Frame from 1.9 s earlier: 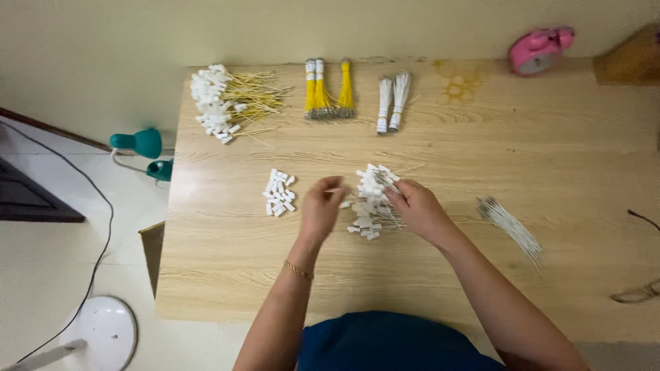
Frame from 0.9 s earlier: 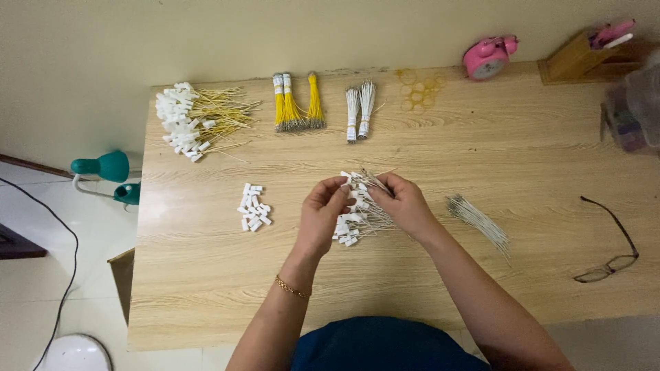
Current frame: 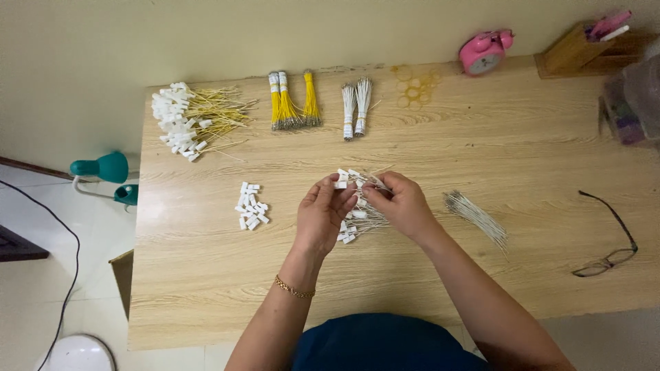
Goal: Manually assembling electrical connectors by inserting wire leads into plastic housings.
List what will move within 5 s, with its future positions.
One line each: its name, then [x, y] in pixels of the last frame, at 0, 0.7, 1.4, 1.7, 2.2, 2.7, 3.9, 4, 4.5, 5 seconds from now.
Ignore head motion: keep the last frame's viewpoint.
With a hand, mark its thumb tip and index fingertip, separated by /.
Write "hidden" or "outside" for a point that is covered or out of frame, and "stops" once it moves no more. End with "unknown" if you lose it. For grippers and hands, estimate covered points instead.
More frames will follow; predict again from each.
bunch of white wire leads: [378, 184] [377, 186] [371, 189] [370, 186] [366, 188] [398, 165] [377, 188] [380, 183] [378, 186] [373, 187]
left hand: [325, 180]/[337, 178] [333, 183]/[344, 184] [335, 185]/[342, 190] [330, 184]/[339, 190] [337, 188]/[343, 193] [286, 201]/[275, 192] [349, 194]/[355, 192] [347, 195]/[354, 192] [340, 197]/[343, 185] [335, 191]/[342, 186]
right hand: [366, 191]/[366, 190] [363, 192]/[366, 187] [358, 196]/[363, 188] [358, 194]/[360, 191] [358, 195]/[362, 196] [390, 170]/[388, 173] [361, 195]/[362, 195] [364, 189]/[363, 189] [365, 193]/[366, 193] [359, 195]/[365, 195]

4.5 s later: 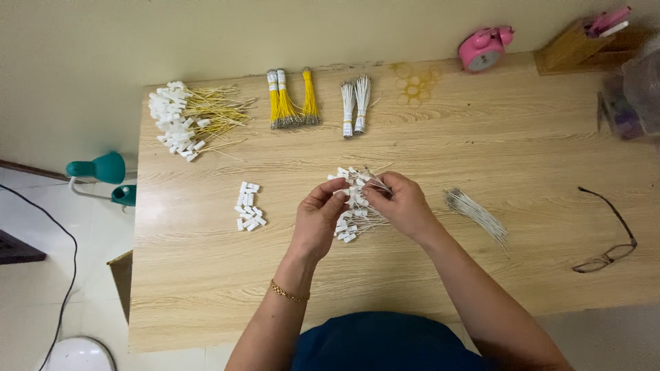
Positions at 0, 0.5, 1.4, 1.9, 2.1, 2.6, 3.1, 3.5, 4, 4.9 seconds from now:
bunch of white wire leads: [378, 184] [374, 185] [364, 186] [367, 180] [374, 171] [387, 180] [384, 182] [377, 184] [371, 185] [404, 186]
white plastic connector housing: hidden hidden hidden hidden hidden hidden [351, 188] [349, 190] [349, 191] [395, 210]
single white wire lead: hidden hidden hidden hidden hidden [409, 238] [387, 246] stops
left hand: [341, 195]/[344, 183] [335, 190]/[343, 184] [338, 188]/[342, 190] [262, 214]/[252, 207] [273, 215]/[263, 208] [291, 200]/[291, 193] [345, 191]/[349, 184] [340, 192]/[348, 185] [339, 193]/[347, 185] [348, 211]/[351, 209]
right hand: [366, 191]/[367, 191] [360, 193]/[366, 193] [358, 193]/[361, 192] [363, 184]/[359, 184] [369, 180]/[360, 181] [381, 186]/[384, 194] [369, 190]/[369, 190] [367, 192]/[370, 189] [364, 193]/[366, 191] [398, 193]/[407, 203]

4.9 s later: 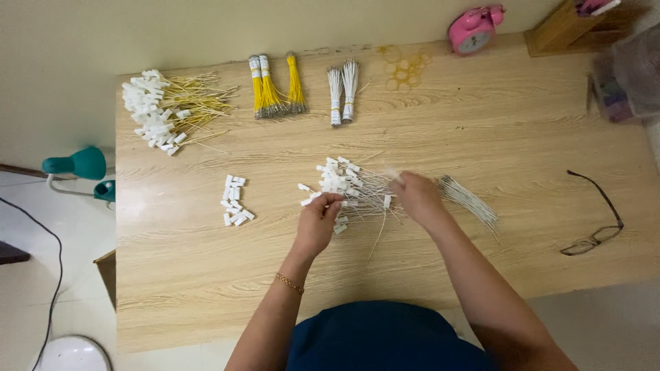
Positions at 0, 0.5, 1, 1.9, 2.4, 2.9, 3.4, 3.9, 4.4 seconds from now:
bunch of white wire leads: [395, 176] [393, 189] [362, 179] [355, 178] [349, 177] [365, 179] [364, 180] [360, 175] [355, 183]
left hand: [339, 204]/[342, 201] [337, 211]/[338, 205] [249, 221]/[246, 210] [327, 181]/[335, 175] [334, 184]/[341, 187] [320, 182]/[324, 173] [334, 191]/[337, 181] [325, 187]/[331, 183] [330, 187]/[334, 184]
right hand: [389, 183]/[398, 194] [383, 201]/[396, 208] [360, 198]/[363, 192] [353, 183]/[354, 189] [349, 184]/[349, 185] [352, 184]/[352, 186] [352, 185]/[357, 181] [353, 188]/[354, 190] [347, 186]/[356, 190]

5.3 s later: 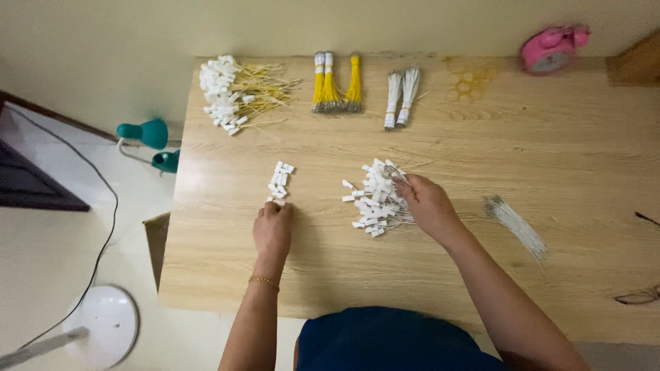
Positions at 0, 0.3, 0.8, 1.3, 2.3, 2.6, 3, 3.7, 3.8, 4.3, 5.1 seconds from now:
bunch of white wire leads: [399, 179] [399, 182] [403, 186] [409, 183] [411, 187] [409, 183] [404, 185] [402, 178] [403, 179] [403, 191] [407, 194]
white plastic connector housing: [316, 196] [326, 192] [392, 183] [392, 184] [391, 182] [386, 180] [386, 181] hidden hidden hidden hidden
white plastic connector housing: [271, 203] [271, 203] [271, 203] [271, 203] [271, 203] [271, 203] [271, 203] [267, 200] [269, 201] [346, 185] [383, 189]
left hand: [282, 217]/[287, 208] [328, 195]/[326, 190] [383, 184]/[386, 181] [385, 184]/[391, 183] [374, 178]/[380, 177] [372, 177]/[375, 177] [374, 181]/[376, 180] [273, 205]/[259, 192] [276, 206]/[265, 191] [336, 181]/[345, 178] [370, 181]/[381, 184]
right hand: [401, 186]/[396, 183] [394, 187]/[395, 196] [398, 191]/[396, 198] [397, 186]/[394, 186] [398, 190]/[400, 184] [399, 188]/[400, 182] [395, 188]/[398, 186] [399, 183]/[394, 181] [397, 182]/[396, 180] [389, 195]/[389, 197] [393, 200]/[398, 195]

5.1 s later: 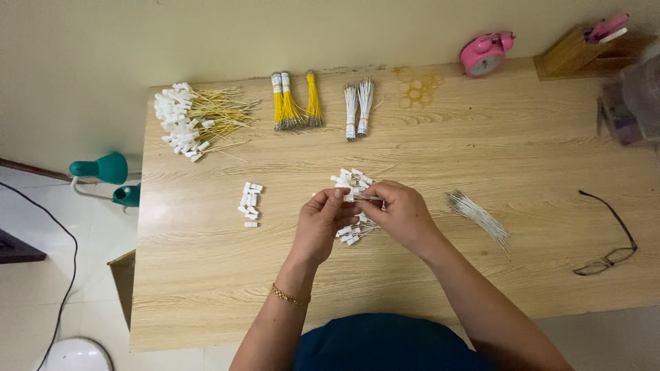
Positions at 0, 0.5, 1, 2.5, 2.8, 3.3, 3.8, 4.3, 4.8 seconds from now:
bunch of white wire leads: [373, 199] [374, 196] [368, 191] [372, 182] [372, 191] [374, 190] [385, 188] [378, 192] [373, 191]
white plastic connector housing: [251, 225] [251, 225] [251, 225] hidden [346, 191] [355, 192] stops
left hand: [337, 191]/[348, 192] [335, 192]/[346, 194] [333, 194]/[345, 195] [273, 223]/[274, 215] [344, 194]/[345, 189] [352, 195]/[355, 195] [347, 193]/[351, 188] [342, 191]/[348, 189] [344, 188]/[351, 190]
right hand: [361, 206]/[365, 201] [363, 202]/[368, 198] [362, 199]/[367, 200] [366, 183]/[367, 185] [364, 196]/[365, 199] [363, 196]/[362, 195] [369, 194]/[369, 191] stops

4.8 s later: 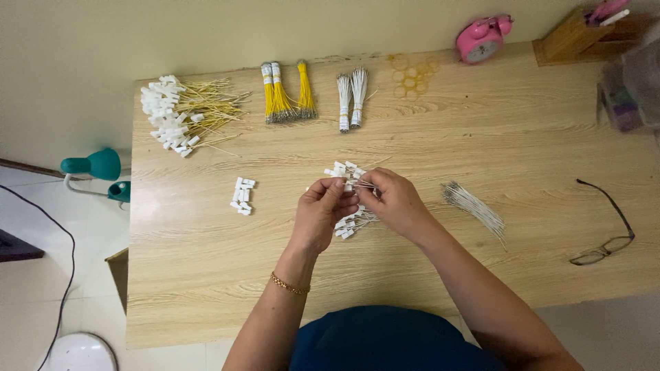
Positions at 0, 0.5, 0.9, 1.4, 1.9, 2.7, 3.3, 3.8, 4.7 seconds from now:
left hand: [337, 181]/[343, 183] [280, 196]/[261, 191] [253, 211]/[238, 212] [297, 200]/[295, 187] [332, 188]/[334, 176] [335, 193]/[333, 180] [297, 192]/[286, 186] [251, 202]/[239, 201] [327, 183]/[331, 177]

